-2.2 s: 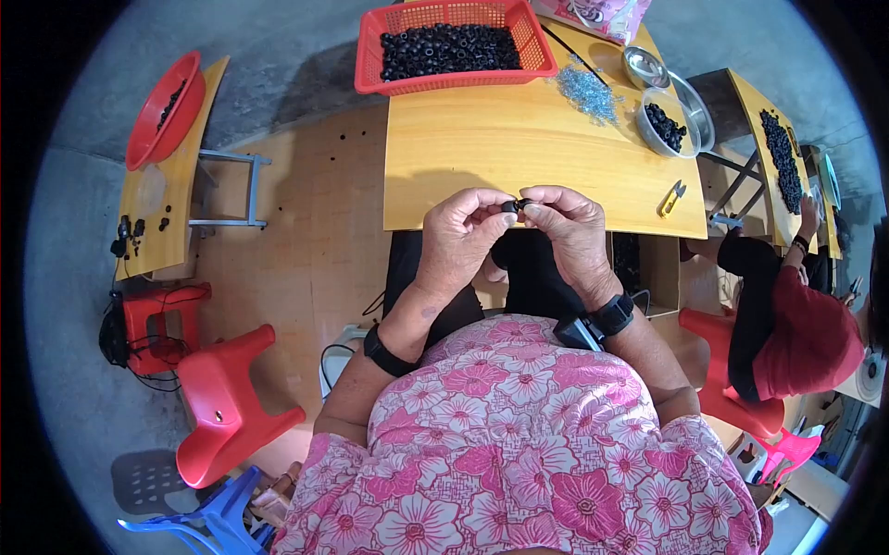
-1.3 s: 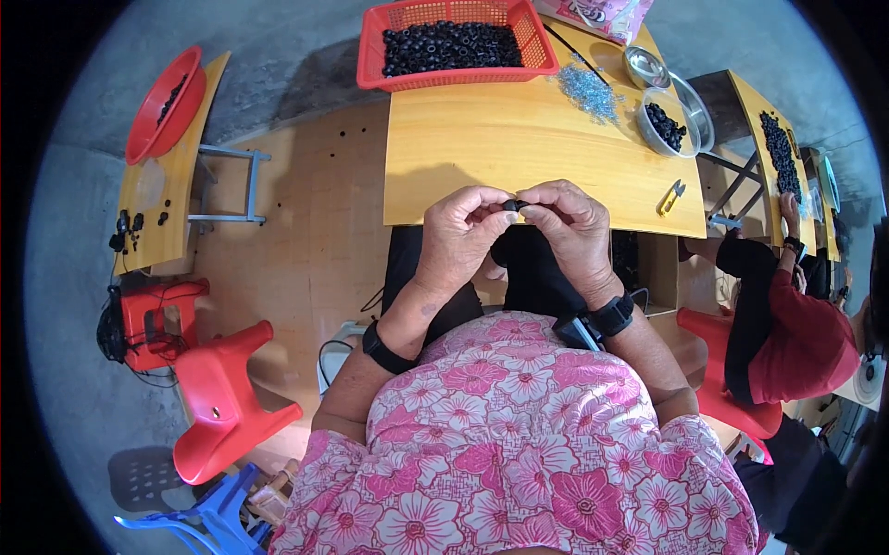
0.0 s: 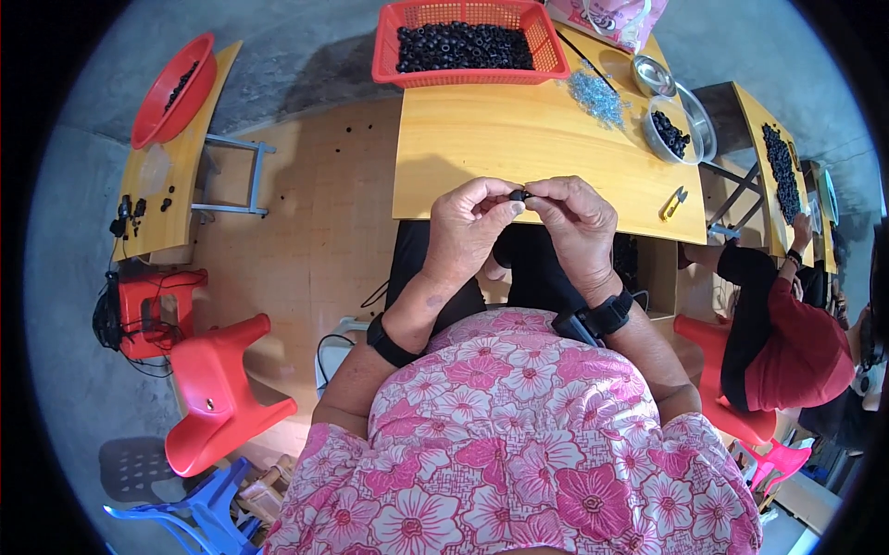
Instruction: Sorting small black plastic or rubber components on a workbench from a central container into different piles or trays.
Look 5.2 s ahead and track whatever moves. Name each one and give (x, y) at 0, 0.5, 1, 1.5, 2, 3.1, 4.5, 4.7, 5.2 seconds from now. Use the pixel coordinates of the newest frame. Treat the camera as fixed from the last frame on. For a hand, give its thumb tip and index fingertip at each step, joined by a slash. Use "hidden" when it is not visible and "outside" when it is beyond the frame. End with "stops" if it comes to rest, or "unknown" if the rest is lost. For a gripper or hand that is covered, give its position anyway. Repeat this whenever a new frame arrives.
black plastic ring piece: (518, 196) (518, 196) (517, 197) (518, 198) (518, 202) (525, 205) (531, 226) (530, 228) (540, 216)
left hand: (517, 206)/(515, 195) (516, 207)/(516, 195) (519, 210)/(517, 197) (515, 209)/(515, 198) (514, 213)/(513, 197) (542, 231)/(532, 179) (545, 239)/(537, 198) (545, 241)/(535, 201) (536, 225)/(537, 205)
right hand: (533, 202)/(532, 190) (536, 201)/(534, 179) (535, 202)/(530, 180) (535, 200)/(535, 178) (537, 200)/(524, 185) (527, 219)/(521, 204) (529, 239)/(525, 217) (531, 241)/(524, 218) (563, 206)/(534, 222)

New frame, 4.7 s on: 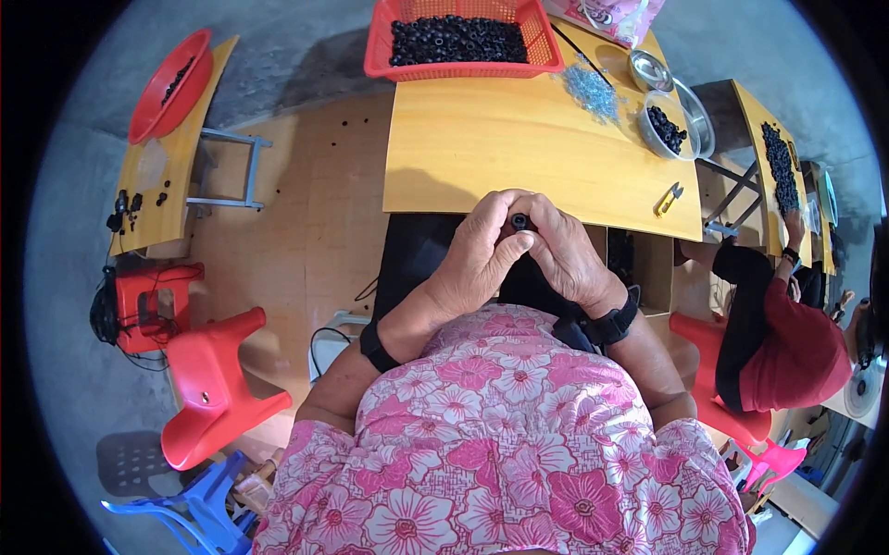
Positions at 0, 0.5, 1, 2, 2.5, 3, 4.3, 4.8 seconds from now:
black plastic ring piece: (520, 222) (529, 210) (520, 206) (516, 219) (526, 203) (521, 203) hidden (521, 208)
left hand: (534, 235)/(525, 195) (524, 219)/(526, 198) (515, 215)/(516, 197) (533, 225)/(525, 203) (520, 211)/(525, 193) stops
right hand: (520, 235)/(513, 211) (552, 200)/(522, 215) (543, 194)/(522, 219) (523, 223)/(506, 210) (546, 194)/(517, 207) (542, 191)/(518, 210) (518, 217)/(506, 223) (538, 197)/(514, 216)

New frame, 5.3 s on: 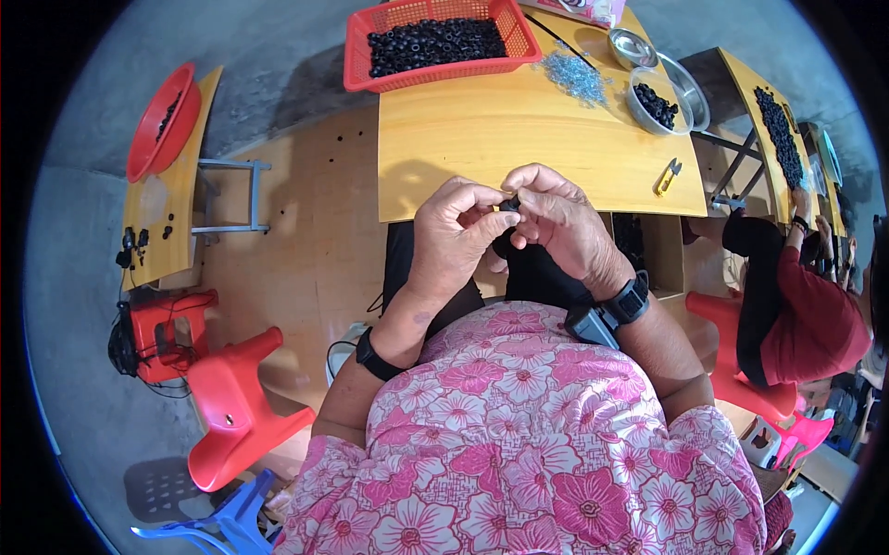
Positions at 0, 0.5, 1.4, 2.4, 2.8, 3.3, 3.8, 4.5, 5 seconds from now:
left hand: (514, 218)/(505, 205) (517, 218)/(504, 209) (514, 221)/(510, 181) (511, 211)/(510, 192) (502, 211)/(497, 197) (503, 214)/(502, 200) (501, 215)/(496, 202) stops
right hand: (526, 189)/(512, 191) (525, 190)/(514, 194) (514, 206)/(507, 222) (523, 195)/(504, 216) (520, 186)/(507, 210) (526, 190)/(510, 192) (522, 192)/(511, 192) (522, 193)/(515, 196) (515, 195)/(514, 194)

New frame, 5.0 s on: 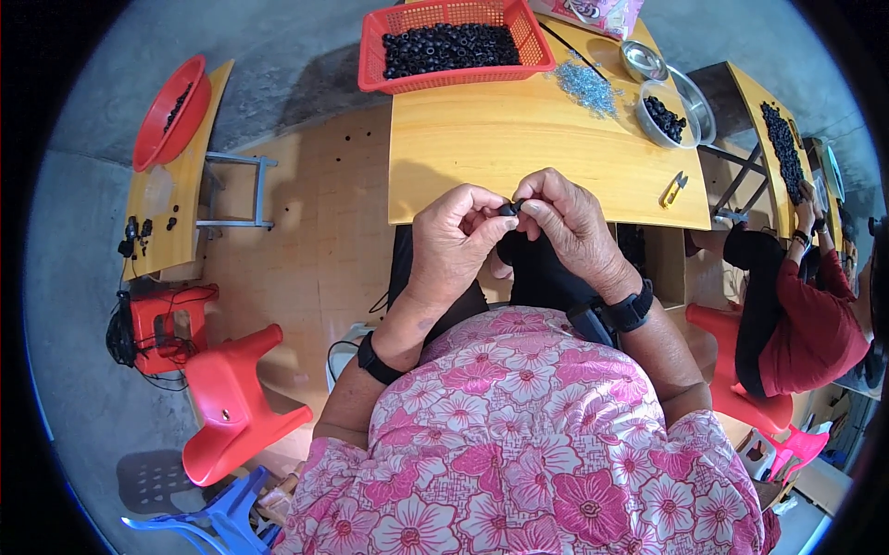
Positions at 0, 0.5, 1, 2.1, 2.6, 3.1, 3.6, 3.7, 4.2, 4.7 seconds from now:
right hand: (526, 202)/(525, 201) (521, 204)/(522, 204) (520, 204)/(515, 199) (511, 204)/(512, 205) (524, 189)/(520, 191) stops

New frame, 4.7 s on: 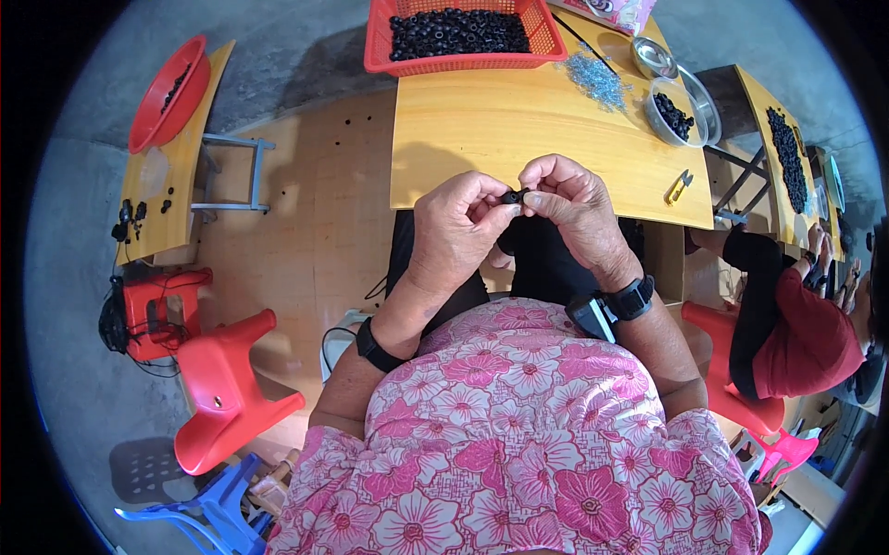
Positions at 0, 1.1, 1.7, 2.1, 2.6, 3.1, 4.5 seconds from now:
left hand: (509, 206)/(502, 194) (508, 208)/(502, 197) (507, 208)/(499, 197) (509, 212)/(501, 202) (510, 215)/(505, 206) (511, 215)/(504, 207) (519, 221)/(514, 213)
right hand: (527, 198)/(523, 180) (525, 205)/(524, 189) (523, 210)/(523, 198) (527, 210)/(520, 197) (527, 206)/(517, 197) (527, 203)/(519, 198) (527, 206)/(519, 204)

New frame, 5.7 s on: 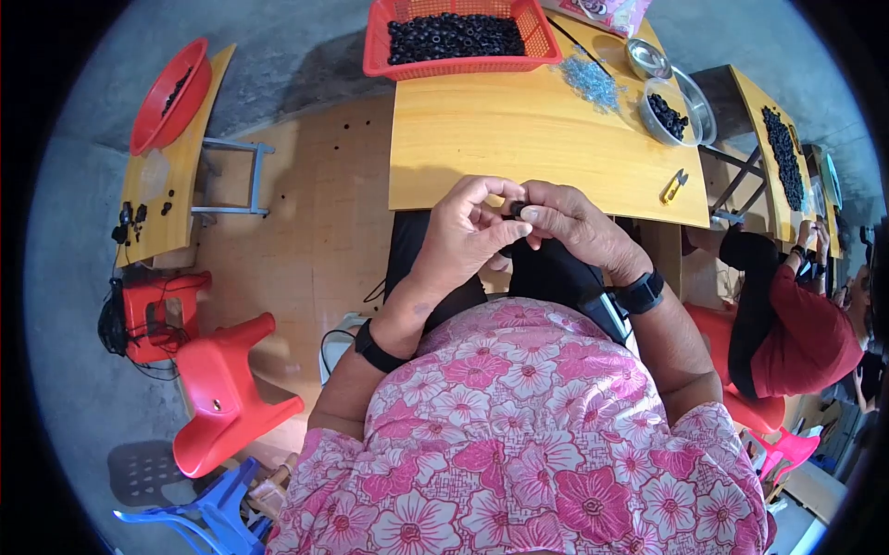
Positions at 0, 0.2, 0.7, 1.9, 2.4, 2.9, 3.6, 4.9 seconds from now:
black plastic ring piece: (517, 210) (515, 212) (518, 211) (531, 204) (622, 144) (681, 123) hidden hidden
left hand: (522, 221)/(517, 194) (536, 222)/(526, 184) (540, 222)/(537, 187) (528, 208)/(522, 167) (494, 179)/(500, 161) (475, 155)/(482, 128) (456, 83)/(460, 71) (484, 61)/(490, 68)
right hand: (524, 210)/(515, 221) (523, 218)/(509, 217) (523, 218)/(513, 216) (543, 201)/(518, 211) (643, 142)/(613, 144) (677, 129)/(686, 123) (604, 151)/(601, 143) (596, 144)/(594, 135)

